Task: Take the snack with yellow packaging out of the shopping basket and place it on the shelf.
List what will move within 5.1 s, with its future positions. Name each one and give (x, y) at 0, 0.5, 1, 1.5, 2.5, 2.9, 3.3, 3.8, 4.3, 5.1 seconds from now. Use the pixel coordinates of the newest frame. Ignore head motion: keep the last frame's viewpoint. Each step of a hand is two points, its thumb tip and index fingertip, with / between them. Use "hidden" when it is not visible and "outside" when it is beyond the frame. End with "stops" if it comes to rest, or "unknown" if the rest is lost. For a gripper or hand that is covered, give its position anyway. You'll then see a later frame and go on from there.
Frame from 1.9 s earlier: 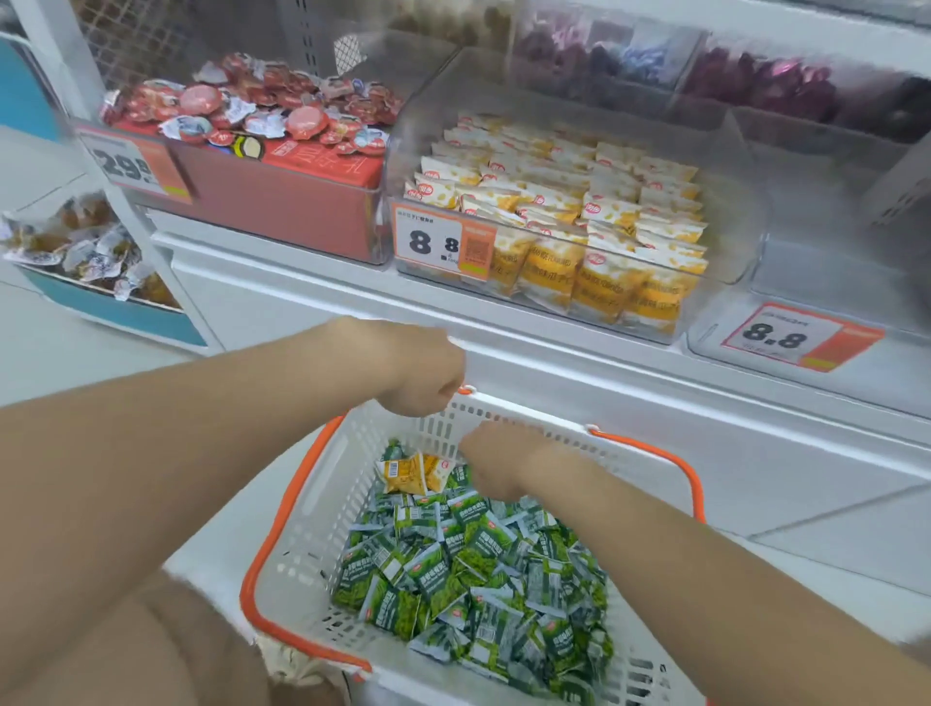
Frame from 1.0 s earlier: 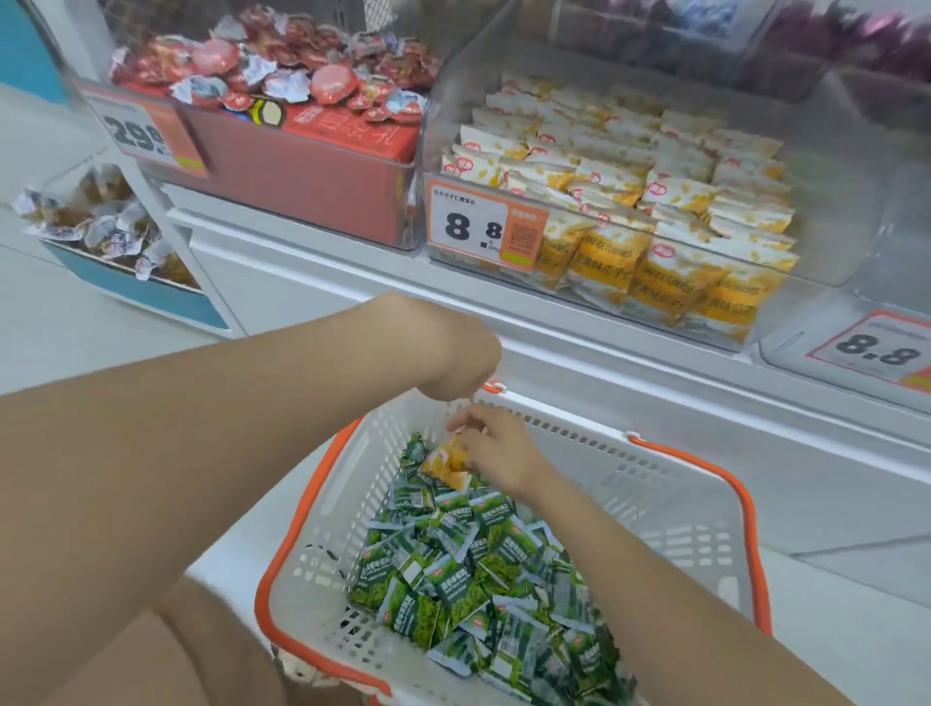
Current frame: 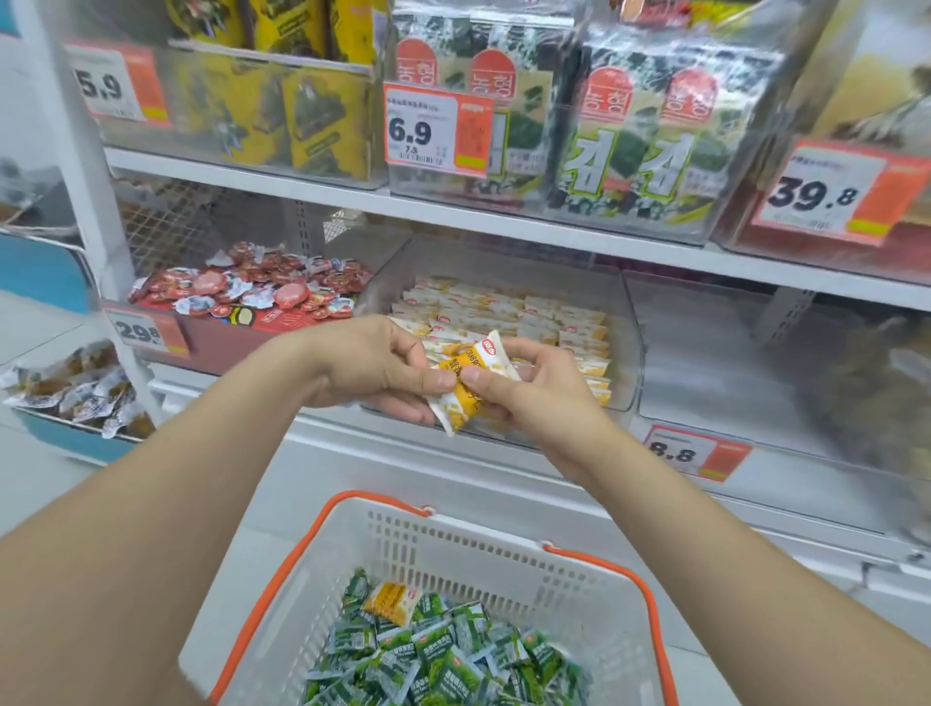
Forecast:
yellow snack packet: (470, 381) (482, 300) (442, 251) (430, 251) (436, 257) (436, 257) (436, 257) (436, 257) (436, 257) hidden
yellow snack packet: (393, 601) (393, 601) (393, 601) (393, 601) (379, 597) (383, 591) (380, 573) (432, 452) (448, 388) (438, 255)
left hand: (449, 390)/(425, 385) (407, 305)/(395, 306) (383, 325)/(395, 329) (388, 320)/(391, 320) (379, 514)/(362, 529) unknown
right hand: (465, 374)/(474, 354) (472, 308)/(510, 301) (452, 255)/(472, 249) (441, 269)/(450, 269) (420, 605)/(399, 596) (404, 617)/(389, 599) (373, 556)/(371, 575) (428, 428)/(474, 456) (450, 401)/(457, 393) (435, 259)/(447, 262)

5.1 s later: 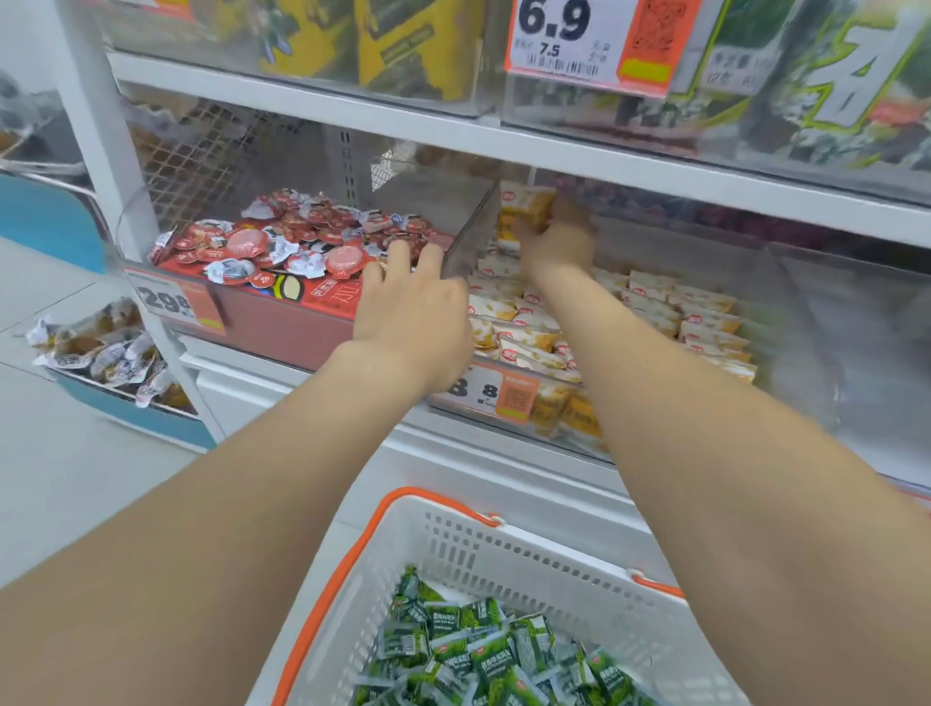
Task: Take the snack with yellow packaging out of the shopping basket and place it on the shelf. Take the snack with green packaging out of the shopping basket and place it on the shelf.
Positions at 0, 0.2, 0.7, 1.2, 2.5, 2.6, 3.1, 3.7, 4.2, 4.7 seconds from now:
yellow snack packet: (524, 213) (518, 215) (512, 228) stops
green snack packet: hidden hidden hidden hidden hidden hidden outside outside (855, 574) outside
left hand: (456, 309)/(444, 300) (456, 320)/(447, 310) (517, 310)/(501, 284) (705, 485)/(692, 494) outside outside outside (715, 705)/outside outside/(899, 563) outside/(911, 516)
right hand: (521, 218)/(535, 223) (510, 227)/(546, 222) (582, 277)/(559, 279) (812, 600)/(796, 590) outside outside outside outside (891, 585)/(858, 545) outside

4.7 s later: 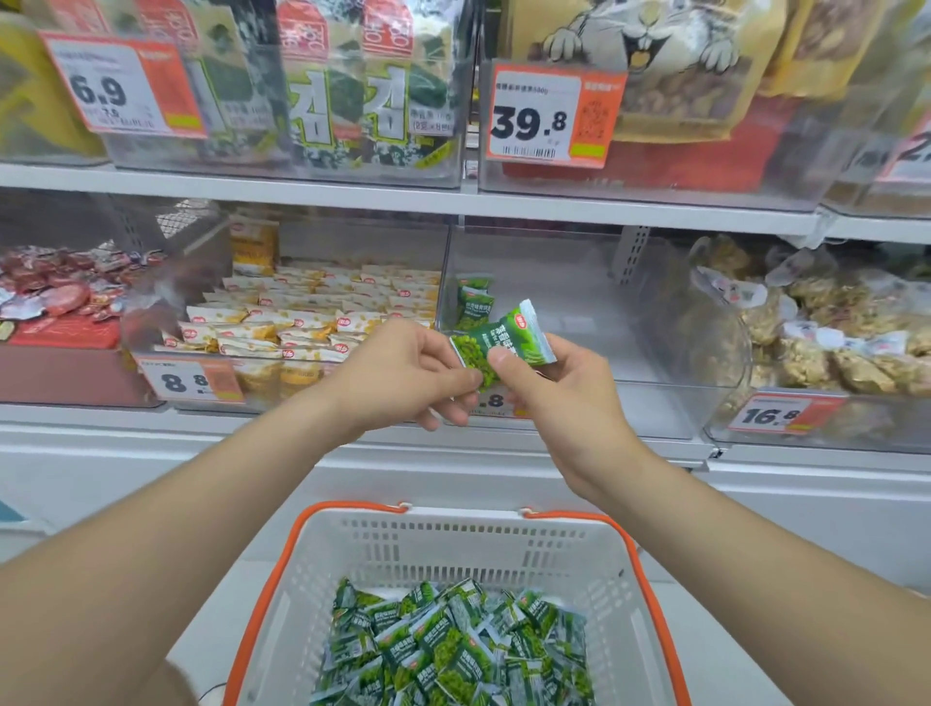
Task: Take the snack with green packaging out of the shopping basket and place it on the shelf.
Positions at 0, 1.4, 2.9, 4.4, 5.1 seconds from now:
green snack packet: (502, 344) (472, 298) (470, 305) (470, 305) hidden
green snack packet: hidden hidden hidden (504, 306) (475, 308)
left hand: (482, 374)/(464, 391) (452, 345)/(438, 273) (444, 676)/(420, 674) (454, 328)/(436, 328) (457, 338)/(439, 294)
right hand: (499, 351)/(496, 343) (466, 320)/(496, 316) outside (504, 305)/(514, 305) (474, 313)/(493, 316)

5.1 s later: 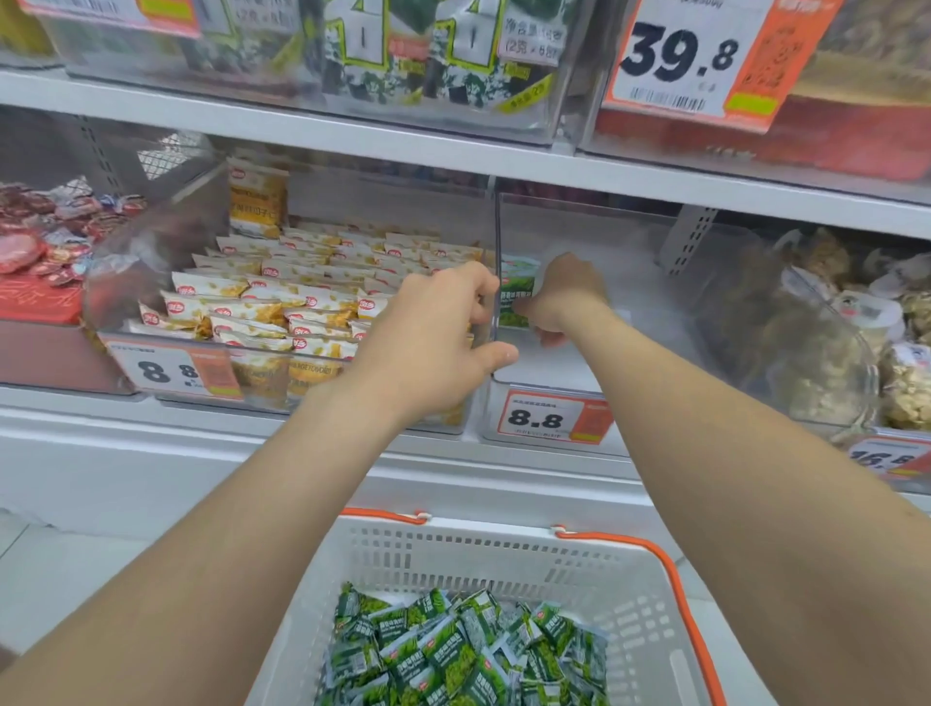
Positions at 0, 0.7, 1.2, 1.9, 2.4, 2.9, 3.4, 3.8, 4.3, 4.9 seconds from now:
green snack packet: hidden hidden outside outside (511, 579) (583, 379) (535, 329) (515, 310) (513, 315) (515, 320)
left hand: (518, 343)/(496, 283) (516, 415)/(506, 405) outside (433, 686)/(426, 683) (484, 617)/(470, 581) (533, 417)/(506, 399) (513, 349)/(495, 315) (509, 349)/(490, 309) (511, 351)/(508, 325) (504, 600)/(497, 595)
right hand: (517, 301)/(539, 307) (562, 417)/(532, 416) outside outside (521, 567)/(510, 527) (569, 396)/(594, 376) (525, 345)/(559, 326) (508, 319)/(538, 302) (534, 331)/(547, 345) (565, 594)/(558, 594)

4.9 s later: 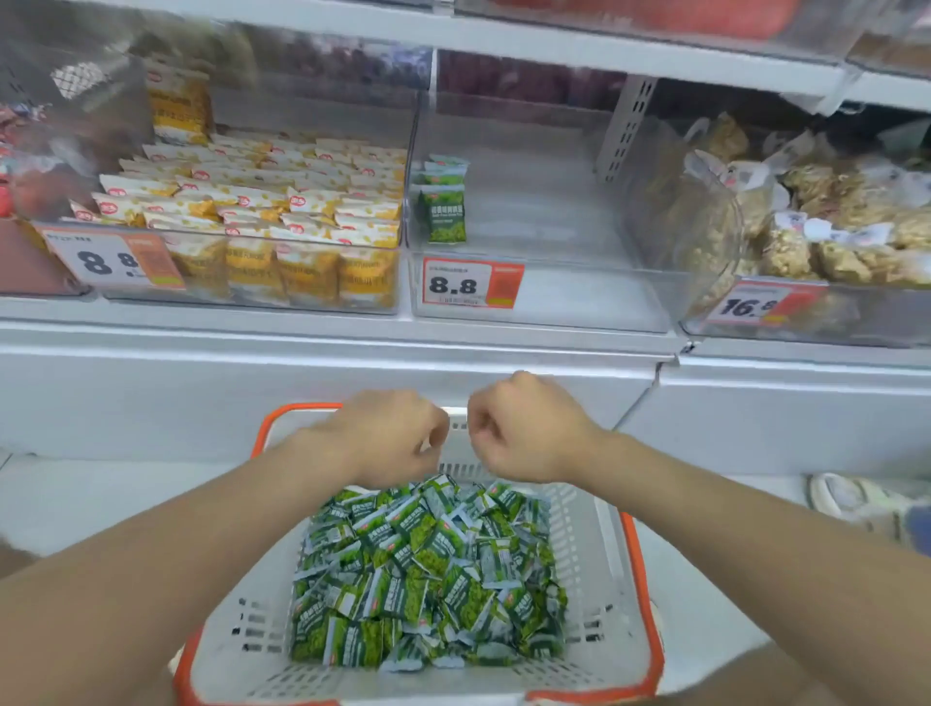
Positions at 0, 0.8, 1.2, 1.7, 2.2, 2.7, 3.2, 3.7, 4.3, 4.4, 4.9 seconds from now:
green snack packet: hidden (451, 592) (439, 546) (428, 413) (440, 337) (446, 198) (446, 215) (442, 213) (447, 230) stops
left hand: (437, 445)/(434, 445) (388, 565)/(377, 574) (383, 531)/(383, 538) (413, 374)/(407, 395) (412, 280)/(416, 314) (419, 220)/(395, 216) (419, 226)/(396, 228) (419, 226)/(397, 226) (446, 341)/(427, 342) (455, 423)/(435, 424) (363, 609)/(435, 601)
right hand: (485, 431)/(482, 436) (500, 631)/(479, 620) (472, 561)/(443, 521) (429, 400)/(448, 392) (439, 320)/(438, 331) (444, 188)/(491, 219) (428, 228)/(463, 204) (435, 228)/(480, 211) (483, 296)/(473, 303) (486, 398)/(481, 401) (508, 606)/(506, 609)

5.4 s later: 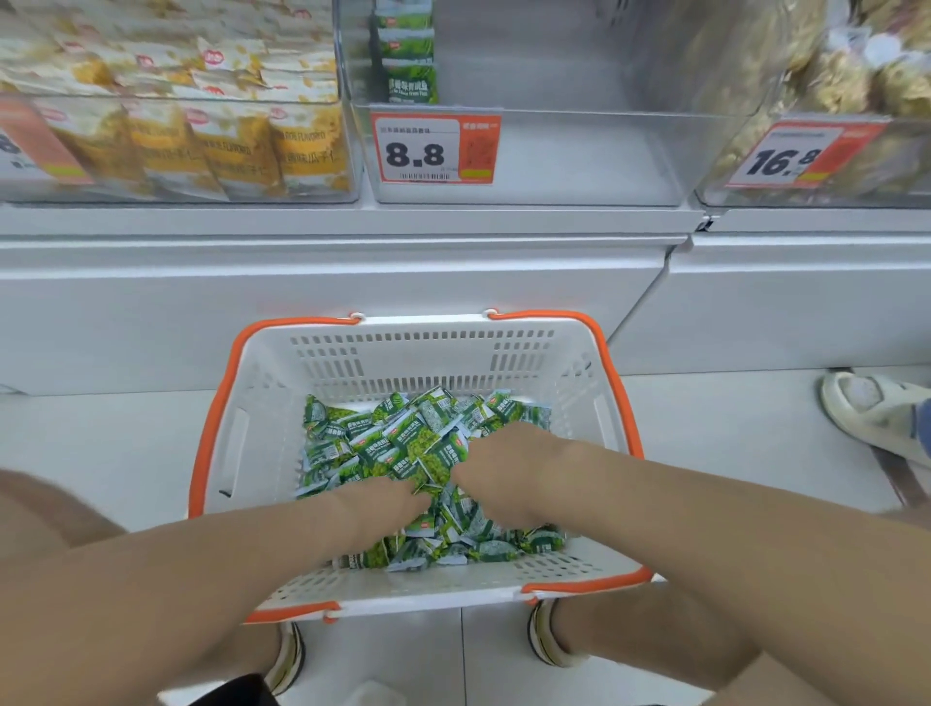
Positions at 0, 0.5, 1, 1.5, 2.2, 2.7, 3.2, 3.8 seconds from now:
green snack packet: hidden (443, 353) (448, 224) outside (400, 86) (398, 70) stops
left hand: (373, 523)/(415, 503) (463, 331)/(440, 359) (418, 238)/(427, 236) (355, 74)/(355, 50) (349, 52)/(339, 32) (345, 49)/(338, 27) (348, 50)/(332, 8) (429, 428)/(413, 435)
right hand: (493, 481)/(487, 483) (415, 376)/(438, 332) (437, 245)/(461, 203) (456, 21)/outside (406, 111)/(431, 67) (406, 93)/(437, 92) (454, 77)/(463, 105) (490, 413)/(496, 415)

